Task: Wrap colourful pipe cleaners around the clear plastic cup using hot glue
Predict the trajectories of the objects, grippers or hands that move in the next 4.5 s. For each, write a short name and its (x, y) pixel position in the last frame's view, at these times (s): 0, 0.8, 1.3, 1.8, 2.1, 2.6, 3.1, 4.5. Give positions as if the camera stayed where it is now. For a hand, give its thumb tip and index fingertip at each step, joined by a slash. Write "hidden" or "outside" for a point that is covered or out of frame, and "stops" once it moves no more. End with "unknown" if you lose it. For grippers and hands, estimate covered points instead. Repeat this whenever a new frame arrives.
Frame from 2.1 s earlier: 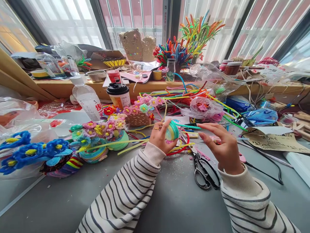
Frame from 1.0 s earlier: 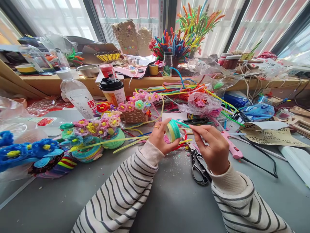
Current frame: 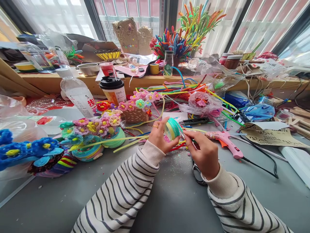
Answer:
left hand: (178, 137)/(169, 118) (178, 137)/(169, 117) (178, 137)/(168, 118) (177, 137)/(170, 117) (181, 135)/(172, 119) (181, 131)/(171, 121) (180, 130)/(171, 122) (172, 123)/(165, 118)
right hand: (187, 137)/(182, 134) (188, 137)/(181, 131) (185, 139)/(179, 134) (184, 141)/(178, 133) (187, 140)/(182, 133) (189, 137)/(187, 135) (185, 141)/(180, 138) (183, 137)/(186, 125)

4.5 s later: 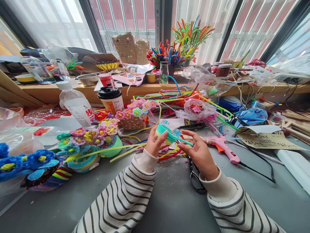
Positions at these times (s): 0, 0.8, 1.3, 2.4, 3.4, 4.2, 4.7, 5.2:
clear plastic cup wrapped in pipe cleaners: (166, 132) (168, 133) (175, 137) (178, 140) (163, 130) (163, 127) (161, 126) (160, 127)
teal pipe cleaner: (175, 137) (179, 139) (184, 138) (186, 140) (166, 123) (167, 121) (167, 120) (165, 121)
pink hot glue gun: (220, 144) (220, 144) (220, 144) (220, 144) (220, 144) (228, 137) (222, 120) (223, 122)
left hand: (168, 131)/(162, 126) (176, 138)/(163, 126) (168, 130)/(172, 129) (173, 135)/(179, 136) (151, 124)/(167, 125) (152, 123)/(164, 122) (152, 124)/(159, 123) (149, 124)/(163, 122)
right hand: (179, 144)/(182, 132) (180, 150)/(181, 130) (186, 139)/(184, 134) (187, 140)/(186, 132) (219, 130)/(217, 127) (221, 142)/(228, 141) (214, 126)/(224, 122) (214, 129)/(224, 125)

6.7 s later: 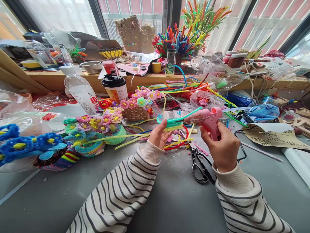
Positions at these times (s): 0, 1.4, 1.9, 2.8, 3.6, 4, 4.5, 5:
pink hot glue gun: (208, 118) (212, 118) (213, 117) (215, 117) (218, 117) stops
right hand: (201, 128)/(208, 128) (206, 127)/(212, 128) (208, 127)/(213, 127) (210, 127)/(215, 128) (211, 127)/(216, 126) stops

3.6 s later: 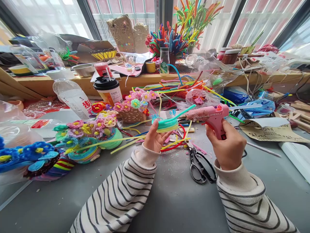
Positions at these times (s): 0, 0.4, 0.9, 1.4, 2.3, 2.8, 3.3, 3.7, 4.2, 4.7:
clear plastic cup wrapped in pipe cleaners: (167, 122) (167, 122) (167, 122) (167, 123) (165, 124) (164, 126) (163, 127) stops
teal pipe cleaner: (175, 118) (175, 118) (176, 118) (176, 118) (170, 122) (166, 125) (164, 125) (163, 127) (162, 128) (161, 130)
pink hot glue gun: (213, 115) (213, 115) (213, 115) (214, 116) (219, 116) (222, 117) stops
left hand: (157, 119)/(164, 118) (157, 119)/(164, 117) (156, 119)/(165, 117) (156, 120)/(165, 117) (151, 120)/(166, 117) (148, 122)/(167, 118) stops
right hand: (207, 126)/(212, 125) (208, 126)/(213, 126) (209, 126)/(213, 126) (209, 126)/(213, 126) (212, 126)/(217, 128) (214, 128)/(219, 129) (214, 130)/(220, 127) stops

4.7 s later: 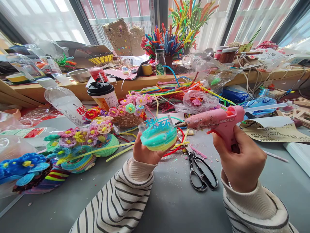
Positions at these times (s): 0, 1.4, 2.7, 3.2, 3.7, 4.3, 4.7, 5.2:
clear plastic cup wrapped in pipe cleaners: (158, 135) (158, 136) (159, 147) (155, 148) (156, 145) (166, 146) (169, 148) (170, 153)
teal pipe cleaner: (157, 136) (156, 142) (159, 128) (157, 132) (166, 131) (169, 130) (170, 131) (172, 134)
pink hot glue gun: (221, 120) (222, 121) (217, 128) hidden hidden (204, 132) stops
left hand: (141, 130)/(162, 122) (140, 130)/(161, 121) (137, 139)/(171, 126) (134, 137)/(176, 137) (139, 134)/(175, 135) (143, 139)/(172, 125) (148, 144)/(175, 126) (151, 153)/(179, 126)
right hand: (214, 134)/(219, 129) (215, 134)/(220, 130) (214, 131)/(220, 137) (190, 130)/(184, 119) (196, 138)/(189, 133) (202, 139)/(199, 135) (201, 140)/(200, 137) (200, 138)/(196, 136)

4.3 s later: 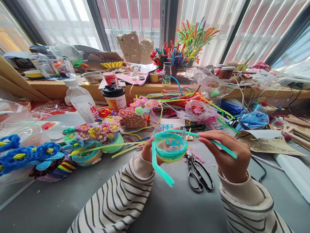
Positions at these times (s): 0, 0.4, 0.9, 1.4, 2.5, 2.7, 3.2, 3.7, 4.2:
clear plastic cup wrapped in pipe cleaners: (170, 145) (173, 148) (174, 151) (174, 150) (171, 142) (167, 135) (163, 129) (168, 130) (168, 130)
left hand: (153, 137)/(176, 128) (157, 142)/(178, 129) (161, 148)/(182, 129) (157, 143)/(180, 130) (155, 134)/(176, 130) (153, 133)/(175, 128) (151, 127)/(171, 125) (155, 125)/(173, 128) (157, 126)/(168, 126)
right hand: (202, 141)/(200, 138) (201, 143)/(200, 140) (200, 141)/(197, 139) (204, 145)/(202, 143) (204, 145)/(204, 142) (198, 140)/(199, 138) (187, 134)/(185, 135) (181, 134)/(180, 135) (178, 133)/(176, 134)

